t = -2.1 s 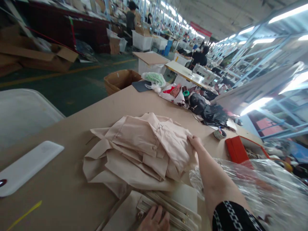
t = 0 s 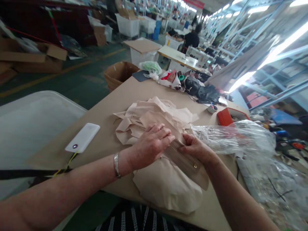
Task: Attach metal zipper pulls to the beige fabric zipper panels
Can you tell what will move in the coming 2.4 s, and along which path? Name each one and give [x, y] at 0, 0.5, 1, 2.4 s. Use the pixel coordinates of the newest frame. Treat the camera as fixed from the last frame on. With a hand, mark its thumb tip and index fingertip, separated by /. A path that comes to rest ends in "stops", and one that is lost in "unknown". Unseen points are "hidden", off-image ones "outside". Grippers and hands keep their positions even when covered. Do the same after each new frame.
beige fabric zipper panel: [176, 151] outside [180, 197] [163, 172]
left hand: [167, 147]/[174, 142] [173, 204]/[174, 202] [183, 179]/[180, 180] [176, 175]/[175, 172]
right hand: [180, 150]/[176, 142] [190, 211]/[181, 179] [213, 204]/[214, 211] [153, 124]/[150, 122]

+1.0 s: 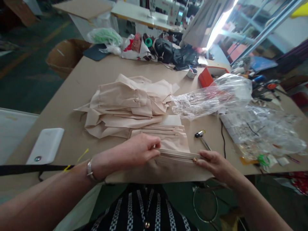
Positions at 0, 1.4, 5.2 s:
beige fabric zipper panel: [161, 168] [150, 151] hidden
beige fabric zipper panel: hidden [119, 98] [135, 160]
left hand: [159, 153]/[156, 155] [162, 149]/[161, 147] [120, 170]/[123, 170]
right hand: [193, 163]/[196, 168] [125, 108]/[121, 108] [148, 157]/[145, 161]

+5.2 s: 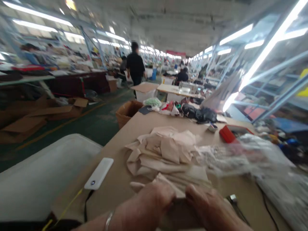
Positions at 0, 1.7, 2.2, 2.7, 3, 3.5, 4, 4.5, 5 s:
beige fabric zipper panel: [173, 202] [176, 212] [176, 212] [176, 212] [176, 212] [176, 212] [176, 212] [176, 212] hidden
beige fabric zipper panel: hidden hidden hidden [156, 141] [156, 141] [166, 140] [171, 133] [209, 178] [190, 221]

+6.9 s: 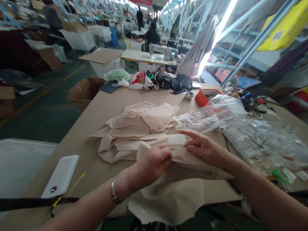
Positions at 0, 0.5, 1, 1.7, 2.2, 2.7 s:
beige fabric zipper panel: [183, 167] [169, 206] [167, 192] [166, 175] stops
beige fabric zipper panel: hidden hidden [136, 111] [136, 111] [137, 108] [139, 104]
left hand: [170, 162]/[170, 165] [174, 183]/[172, 185] [169, 171]/[170, 171] [173, 179]/[174, 169] unknown
right hand: [189, 150]/[179, 135] [202, 188]/[206, 196] [190, 170]/[192, 176] [174, 137]/[173, 136] unknown

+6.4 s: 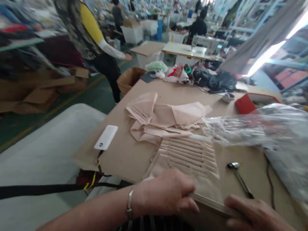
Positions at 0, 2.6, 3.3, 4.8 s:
beige fabric zipper panel: [205, 209] [172, 168] [172, 168] hidden
beige fabric zipper panel: [143, 108] [157, 97] [229, 178] [178, 196]
left hand: [194, 209]/[186, 201] [186, 178]/[187, 177] [222, 224]/[219, 193] [186, 200]/[191, 196]
right hand: [225, 222]/[232, 224] [176, 98]/[172, 95] [229, 186]/[229, 188] [189, 174]/[188, 175]

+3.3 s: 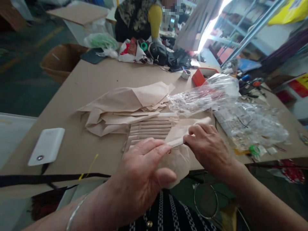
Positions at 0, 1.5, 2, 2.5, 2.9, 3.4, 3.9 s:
beige fabric zipper panel: [183, 136] [156, 171] [154, 170] [156, 171] [157, 170] [157, 171] [159, 169]
left hand: [173, 173]/[172, 150] [163, 171]/[167, 166] [161, 169]/[166, 166] [161, 169]/[167, 163] [160, 171]/[167, 164] [162, 172]/[167, 164] [162, 173]/[165, 167]
right hand: [186, 144]/[186, 145] [161, 149]/[161, 150] [153, 157]/[152, 156] [160, 153]/[160, 155] [176, 149]/[173, 151] [163, 145]/[162, 147] [176, 137]/[173, 138]

